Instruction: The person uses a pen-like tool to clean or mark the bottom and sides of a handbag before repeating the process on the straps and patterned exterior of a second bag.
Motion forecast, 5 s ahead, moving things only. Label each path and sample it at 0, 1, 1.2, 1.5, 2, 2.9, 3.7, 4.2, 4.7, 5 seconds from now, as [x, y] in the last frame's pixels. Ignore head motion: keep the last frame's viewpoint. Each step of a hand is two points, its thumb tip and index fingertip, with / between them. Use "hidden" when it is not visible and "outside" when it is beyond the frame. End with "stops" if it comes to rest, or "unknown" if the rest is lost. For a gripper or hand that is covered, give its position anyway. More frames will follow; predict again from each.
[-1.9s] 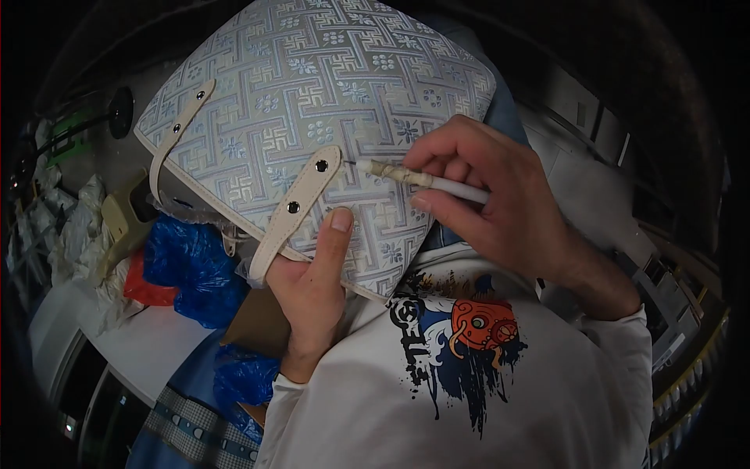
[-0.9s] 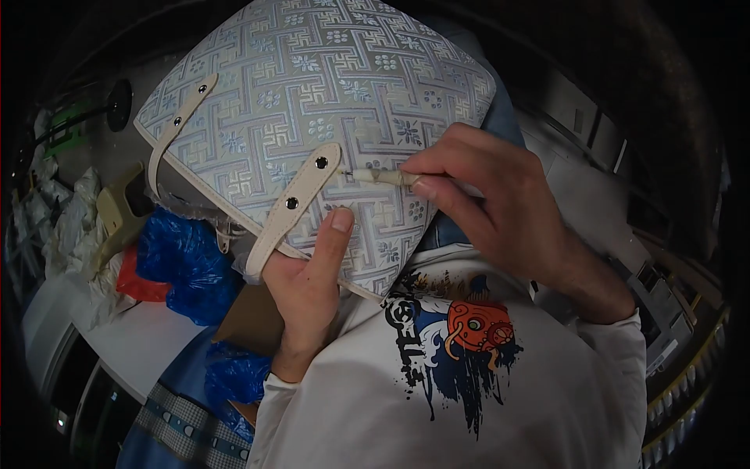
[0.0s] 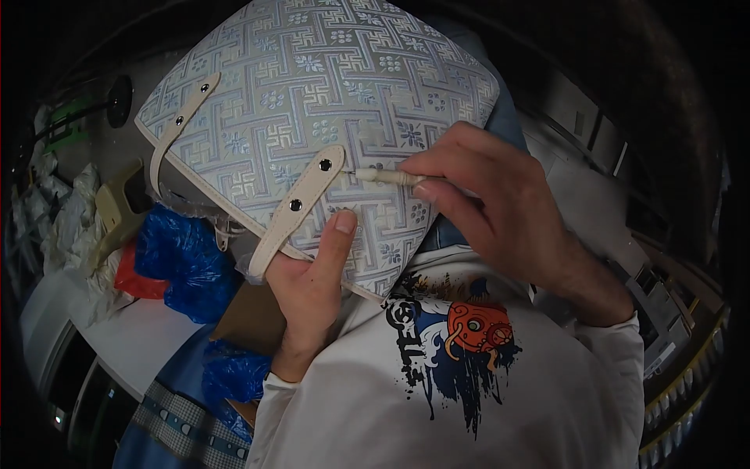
white pen-like tool with taped grip: [412, 179] [418, 191] [412, 187] [408, 192] [410, 191] [408, 193] [387, 153] [365, 160] [366, 166] [362, 168]
right hand: [430, 191]/[419, 168] [427, 200]/[417, 174] [428, 201]/[422, 175] [426, 204]/[420, 181] [432, 202]/[421, 180] [428, 209]/[411, 181] [410, 160]/[390, 138] [392, 163]/[366, 149] stops

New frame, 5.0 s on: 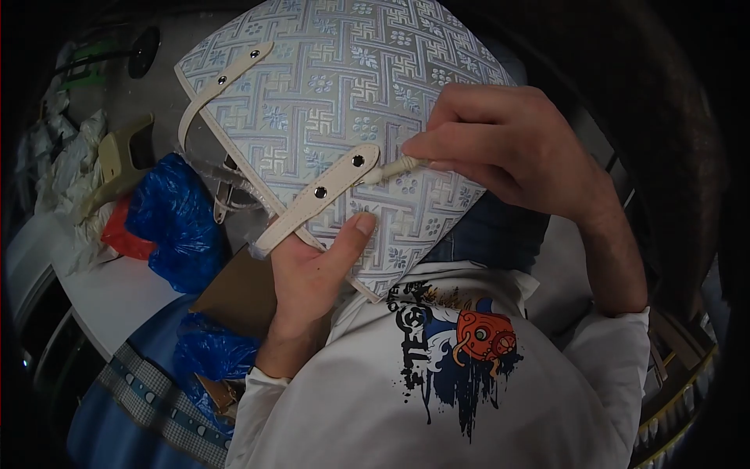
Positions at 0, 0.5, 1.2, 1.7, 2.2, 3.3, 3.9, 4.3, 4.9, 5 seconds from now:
silver patterned handbag with cream straps: [354, 122] [356, 122] [360, 122] [362, 116] [365, 111] [365, 111] [367, 113] [330, 82] [358, 83] [360, 88]
white pen-like tool with taped grip: [412, 163] [418, 158] [408, 167] [415, 174] [398, 193] [398, 172] [425, 139] [605, 71] outside outside
right hand: [444, 168]/[424, 148] [428, 171]/[410, 147] [424, 174]/[405, 154] [430, 182]/[409, 161] [418, 198]/[393, 184] [420, 175]/[392, 154] [433, 147]/[394, 127] [543, 157]/[508, 27] unknown

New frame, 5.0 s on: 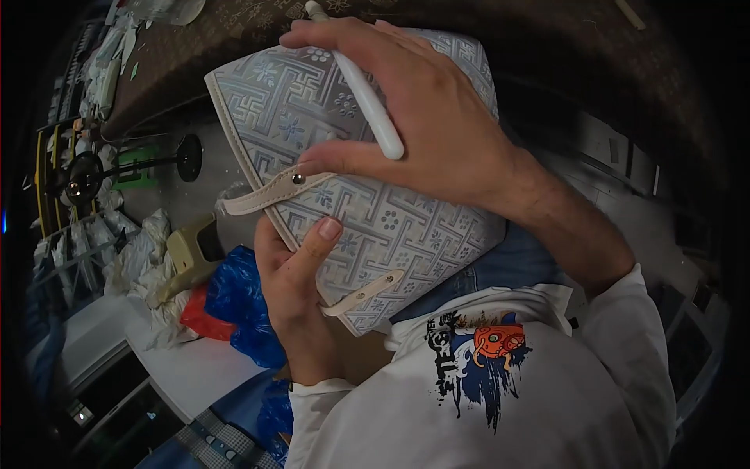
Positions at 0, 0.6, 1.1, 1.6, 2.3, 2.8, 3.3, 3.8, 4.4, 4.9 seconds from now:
silver patterned handbag with cream straps: [361, 190] [374, 191] [377, 194] [390, 220] [384, 192] [415, 202] [432, 326] [418, 260] [420, 255] [406, 220]
white pen-like tool with taped grip: [356, 80] [382, 75] [380, 81] [405, 164] [336, 67] [429, 205] outside hidden [556, 366] [551, 315]
left hand: [328, 219]/[312, 176] [338, 219]/[326, 177] [339, 223]/[334, 182] [344, 227]/[338, 184] [343, 225]/[339, 184] [338, 286]/[343, 259] [333, 463]/[316, 431] outside/[253, 442] [324, 382]/[333, 347] [328, 332]/[343, 307]
right hand: [328, 121]/[317, 50] [329, 151]/[317, 132] [321, 161]/[322, 141] [310, 179]/[316, 159] [302, 152]/[313, 139] [261, 310]/[129, 107] [345, 451]/outside unknown

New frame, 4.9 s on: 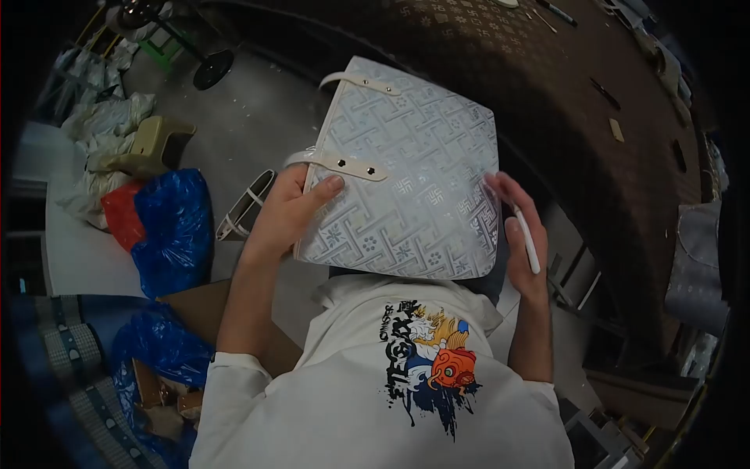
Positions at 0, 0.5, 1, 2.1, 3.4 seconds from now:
silver patterned handbag with cream straps: [404, 176] [442, 118] [427, 101] [415, 81] [458, 63]
white pen-like tool with taped grip: [523, 229] [501, 115] [468, 113] [470, 48] [533, 66]
left hand: [333, 181]/[348, 180] [407, 113]/[402, 126] [381, 92]/[390, 115] [388, 80]/[388, 76] [363, 118]/[373, 89]
right hand: [508, 228]/[504, 177] [470, 107]/[462, 102] [419, 118]/[424, 113] [439, 40]/[446, 18] [497, 70]/[503, 20]

